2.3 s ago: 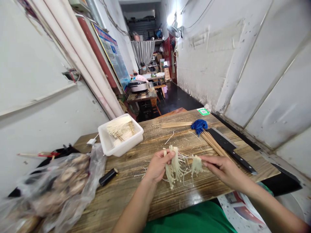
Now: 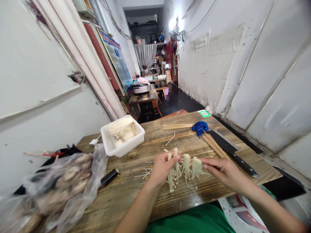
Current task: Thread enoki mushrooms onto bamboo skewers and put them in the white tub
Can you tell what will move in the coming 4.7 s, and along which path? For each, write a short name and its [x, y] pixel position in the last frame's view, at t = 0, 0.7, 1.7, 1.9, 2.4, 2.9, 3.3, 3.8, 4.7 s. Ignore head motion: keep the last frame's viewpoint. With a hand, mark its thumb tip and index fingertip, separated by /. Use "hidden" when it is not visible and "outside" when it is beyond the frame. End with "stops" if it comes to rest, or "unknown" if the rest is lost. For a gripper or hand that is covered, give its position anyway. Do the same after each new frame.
bamboo skewer with enoki mushrooms: [193, 164] [194, 166] [191, 165] [191, 165] [192, 165] [191, 165] [192, 166] [192, 169] [192, 171]
large enoki mushroom bunch: [173, 169] [174, 171] [173, 171] [174, 171] [174, 173] [176, 171] [177, 171] [179, 173] hidden
left hand: [181, 156]/[182, 160] [182, 157]/[185, 164] [181, 155]/[180, 155] [180, 155]/[180, 153] [174, 161]/[177, 149] [179, 157]/[184, 151] [180, 159]/[186, 153] [186, 163]/[192, 157] [189, 163]/[192, 162]

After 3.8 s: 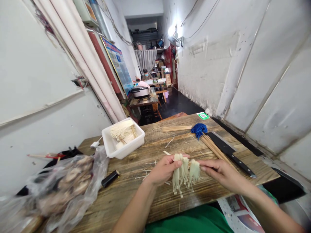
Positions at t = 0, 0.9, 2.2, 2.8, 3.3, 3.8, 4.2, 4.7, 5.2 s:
bamboo skewer with enoki mushrooms: [190, 169] [190, 171] [201, 155] [186, 162] [186, 162] [187, 162] [187, 163] [186, 163] [183, 161]
left hand: [184, 163]/[190, 157] [187, 162]/[190, 162] [167, 150]/[169, 150] [173, 147]/[173, 146] [174, 148]/[175, 145] [175, 151]/[176, 144] [176, 152]/[176, 150] [176, 153]/[176, 150] [176, 151]/[178, 146]
right hand: [200, 169]/[190, 162] [200, 167]/[190, 165] [211, 157]/[206, 154] [194, 163]/[187, 160] [193, 163]/[186, 160] [195, 162]/[187, 159] [195, 163]/[187, 159] [194, 164]/[187, 161] [191, 162]/[185, 161]

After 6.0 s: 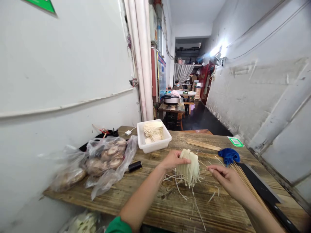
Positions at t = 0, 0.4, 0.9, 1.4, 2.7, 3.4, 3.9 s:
bamboo skewer with enoki mushrooms: [190, 164] [160, 137] [141, 109] [150, 126] [160, 127] stops
left hand: [192, 163]/[191, 160] [158, 142]/[156, 131] [126, 161]/[125, 158] [132, 153]/[132, 151] [141, 139]/[138, 142] [140, 139]/[138, 141] [141, 134]/[139, 137]
right hand: [210, 170]/[206, 170] [184, 142]/[182, 145] [154, 114]/[153, 115] [160, 128]/[162, 128] [166, 133]/[169, 133] [168, 136]/[171, 135] [170, 132]/[172, 133]

